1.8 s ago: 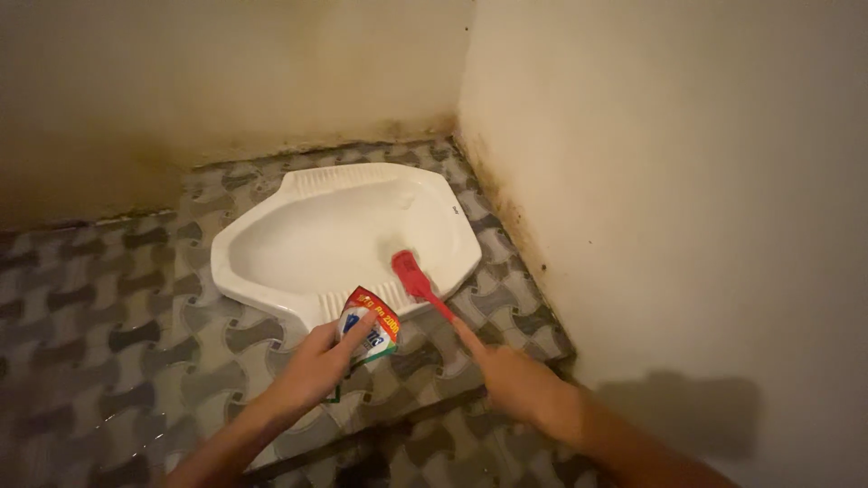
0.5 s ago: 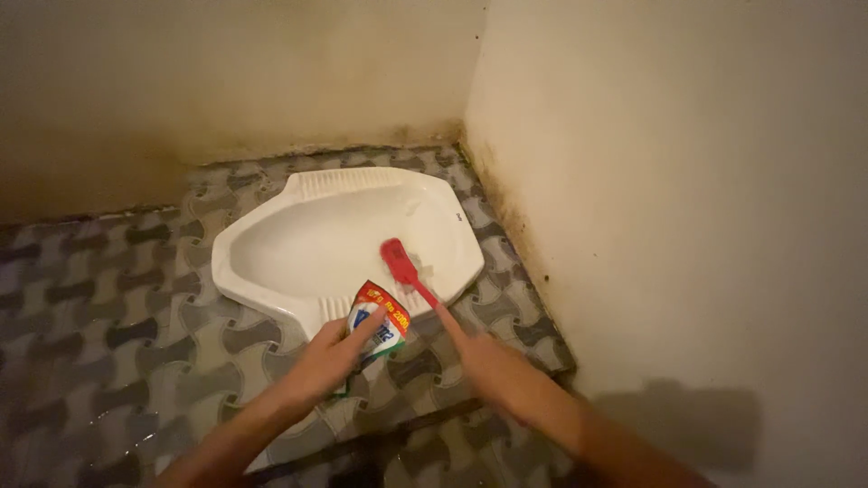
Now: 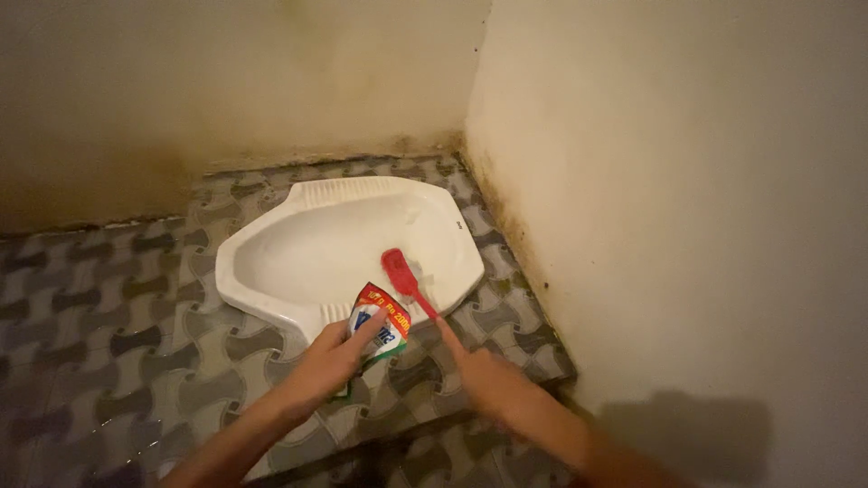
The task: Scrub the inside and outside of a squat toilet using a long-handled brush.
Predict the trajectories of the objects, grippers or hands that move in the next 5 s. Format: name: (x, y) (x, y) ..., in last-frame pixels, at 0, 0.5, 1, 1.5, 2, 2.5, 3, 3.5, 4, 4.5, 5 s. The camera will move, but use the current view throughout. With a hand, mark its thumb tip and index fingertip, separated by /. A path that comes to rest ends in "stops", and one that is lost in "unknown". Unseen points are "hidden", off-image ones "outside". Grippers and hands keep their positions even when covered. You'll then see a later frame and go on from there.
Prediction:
red long-handled toilet brush: (427, 308) (420, 303) (432, 299) (413, 305) (413, 310) (411, 318) (406, 322) (404, 328) (406, 332) stops
red, white and green detergent pouch: (376, 329) (374, 333) (368, 328) (356, 324) (343, 315) (345, 318) (347, 317) (342, 317) (347, 317) stops
left hand: (378, 317)/(378, 353) (375, 322)/(376, 352) (370, 318)/(373, 352) (358, 314)/(359, 351) (345, 306)/(349, 336) (347, 307)/(352, 336) (347, 306)/(353, 337) (343, 308)/(343, 345) (345, 309)/(345, 346) stops
right hand: (475, 388)/(445, 318) (470, 380)/(440, 313) (478, 370)/(449, 308) (461, 384)/(430, 313) (463, 388)/(431, 319) (462, 395)/(429, 327) (464, 398)/(426, 331) (459, 400)/(422, 334) (462, 409)/(424, 337) stops

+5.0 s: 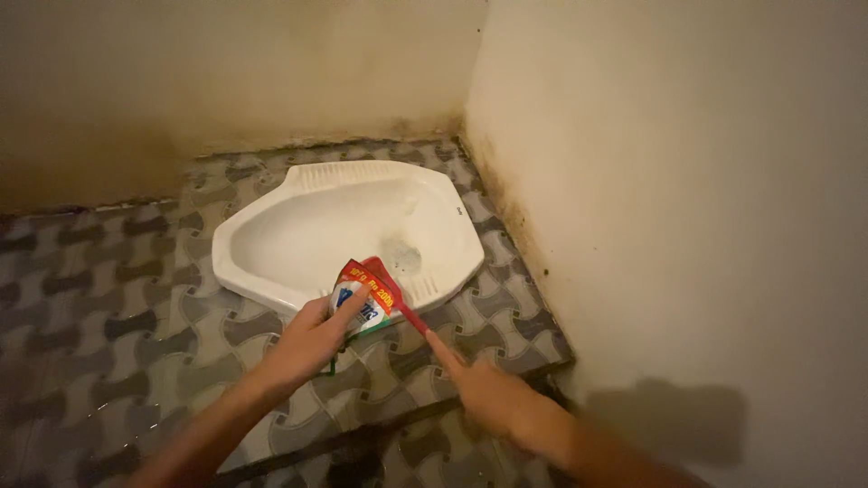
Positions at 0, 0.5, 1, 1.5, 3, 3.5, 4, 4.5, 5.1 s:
red long-handled toilet brush: (416, 323) (421, 329) (401, 332) (406, 327) (385, 314) (381, 309) (379, 307) (384, 308) (378, 327)
red, white and green detergent pouch: (361, 304) (363, 301) (342, 308) (341, 301) (332, 316) (317, 314) (314, 309) (321, 300) (286, 289)
left hand: (362, 294)/(358, 332) (363, 293)/(356, 331) (344, 297)/(345, 331) (341, 293)/(344, 324) (332, 301)/(342, 325) (318, 302)/(324, 331) (316, 299)/(317, 335) (319, 290)/(329, 318) (291, 282)/(301, 316)
right hand: (471, 400)/(433, 326) (478, 405)/(441, 334) (460, 397)/(422, 334) (465, 401)/(422, 336) (447, 389)/(408, 324) (445, 387)/(404, 321) (437, 388)/(402, 319) (434, 383)/(402, 318) (429, 381)/(397, 328)

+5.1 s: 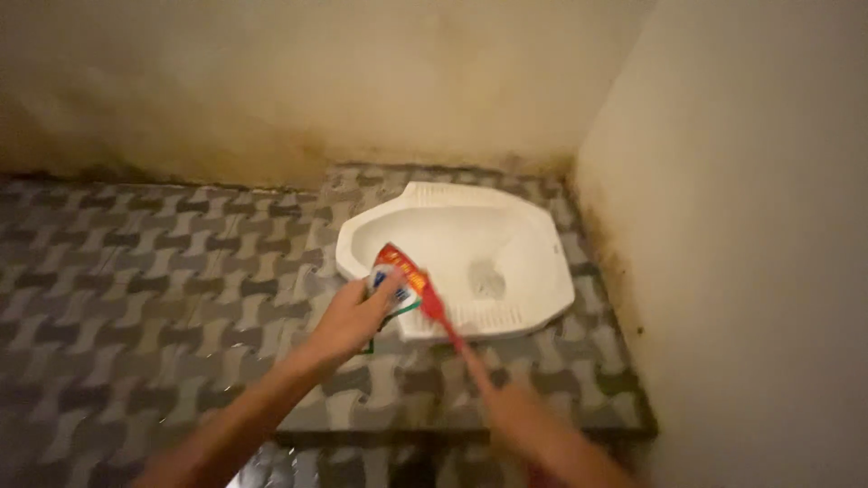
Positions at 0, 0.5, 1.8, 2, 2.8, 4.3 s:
red long-handled toilet brush: (457, 342) (441, 313) (446, 348) (451, 324) (455, 333) (448, 313)
red, white and green detergent pouch: (393, 286) (382, 308) (387, 310) (387, 304) (377, 309) (389, 305)
left hand: (399, 281)/(399, 313) (385, 297)/(379, 322) (391, 300)/(386, 328) (388, 300)/(372, 338) (382, 300)/(369, 338) (392, 296)/(377, 331)
right hand: (497, 406)/(475, 346) (478, 393)/(457, 321) (496, 440)/(466, 355) (489, 404)/(466, 333) (503, 411)/(473, 335) (491, 391)/(467, 321)

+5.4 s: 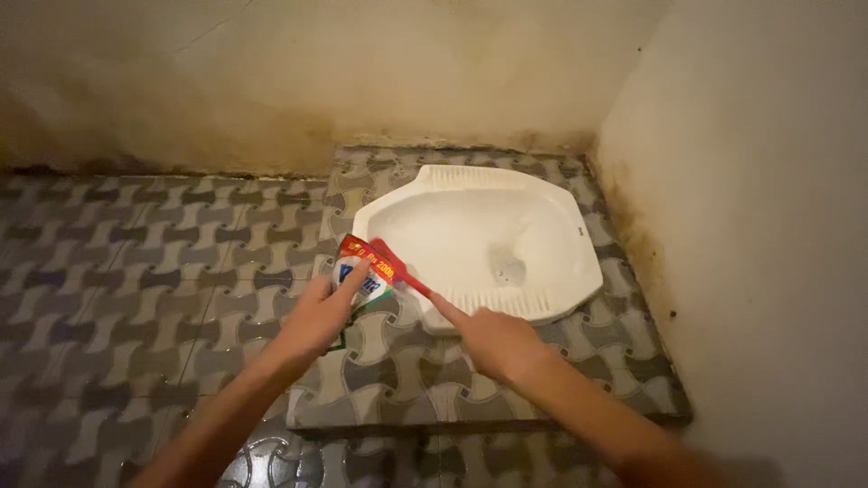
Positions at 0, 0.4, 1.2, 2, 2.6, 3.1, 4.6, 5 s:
red long-handled toilet brush: (423, 289) (433, 280) (483, 282) (456, 272) (461, 282) (460, 276) (452, 281) (447, 284)
red, white and green detergent pouch: (361, 278) (362, 276) (359, 276) (352, 266) (354, 268) (353, 261) (351, 258) (359, 257)
left hand: (363, 266)/(363, 304) (363, 266)/(361, 301) (361, 268)/(351, 303) (353, 261)/(348, 302) (357, 256)/(358, 290) (353, 251)/(343, 289) (356, 251)/(360, 286) (359, 248)/(351, 286)
right hand: (486, 348)/(441, 294) (493, 342)/(444, 286) (507, 295)/(503, 281) (479, 284)/(469, 274) (488, 293)/(480, 280) (488, 289)/(478, 278) (475, 299)/(465, 282) (466, 299)/(462, 282)

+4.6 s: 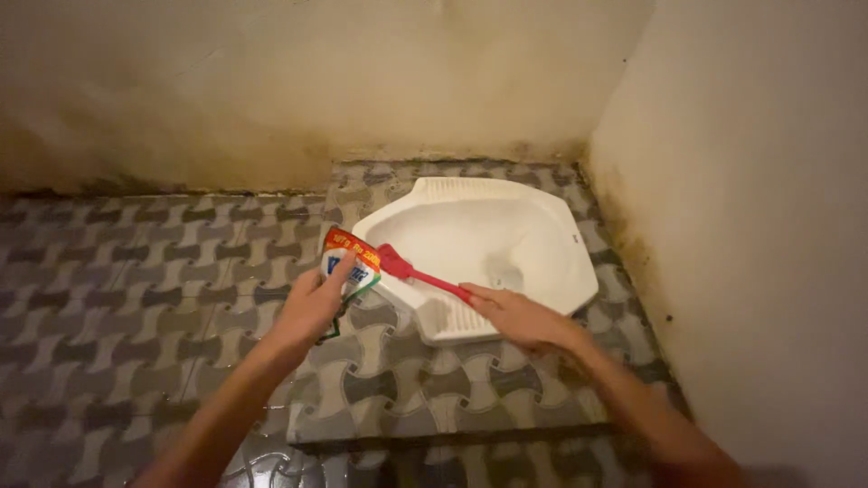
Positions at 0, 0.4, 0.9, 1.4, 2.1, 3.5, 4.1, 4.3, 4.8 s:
red long-handled toilet brush: (449, 287) (444, 291) (443, 282) (450, 279) (477, 283) (469, 284) (472, 283) (446, 274) (449, 267)
red, white and green detergent pouch: (349, 268) (356, 267) (358, 271) (356, 269) (368, 271) (369, 271) (370, 272) (373, 272) (361, 265)
left hand: (352, 261)/(358, 295) (356, 258)/(349, 296) (360, 260)/(348, 297) (360, 261)/(354, 306) (370, 261)/(363, 299) (370, 261)/(362, 300) (372, 262)/(365, 300) (374, 263)/(370, 301) (364, 260)/(354, 301)
right hand: (472, 304)/(463, 288) (463, 305)/(460, 288) (460, 290)/(452, 278) (475, 290)/(465, 276) (496, 296)/(480, 281) (482, 288)/(477, 279) (489, 293)/(475, 284) (467, 284)/(457, 270) (466, 286)/(456, 271)

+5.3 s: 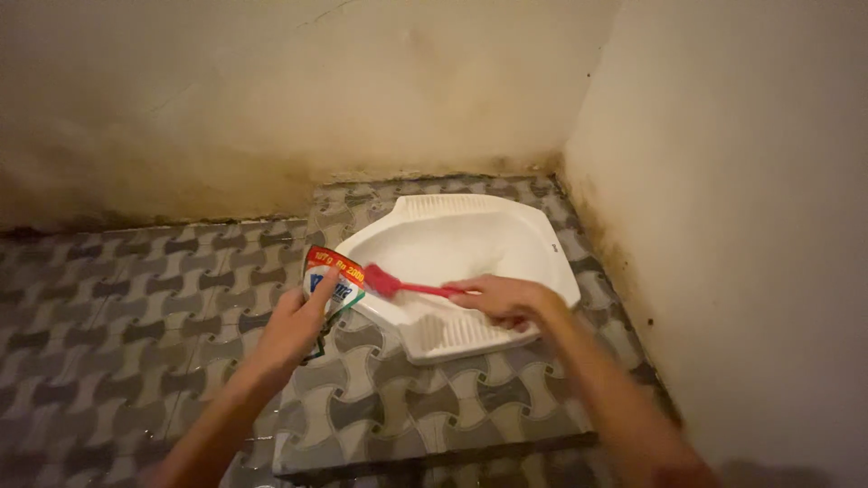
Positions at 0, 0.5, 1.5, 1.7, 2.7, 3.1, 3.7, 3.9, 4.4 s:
red long-handled toilet brush: (434, 290) (433, 283) (437, 293) (490, 301) (469, 305) (456, 292) (507, 309) (486, 293) (503, 298)
red, white and green detergent pouch: (331, 285) (340, 285) (362, 287) (363, 290) (383, 282) (400, 282) (404, 294) (408, 295) (411, 294)
left hand: (334, 275)/(335, 314) (338, 272)/(339, 310) (363, 277)/(355, 317) (365, 281)/(357, 324) (382, 274)/(383, 308) (400, 273)/(401, 308) (404, 284)/(413, 309) (408, 286)/(416, 312) (412, 282)/(415, 312)
right hand: (456, 303)/(446, 290) (457, 291)/(451, 283) (454, 308)/(446, 294) (500, 309)/(490, 300) (481, 315)/(475, 306) (479, 309)/(472, 295) (526, 320)/(517, 313) (502, 309)/(496, 301) (519, 311)/(512, 302)

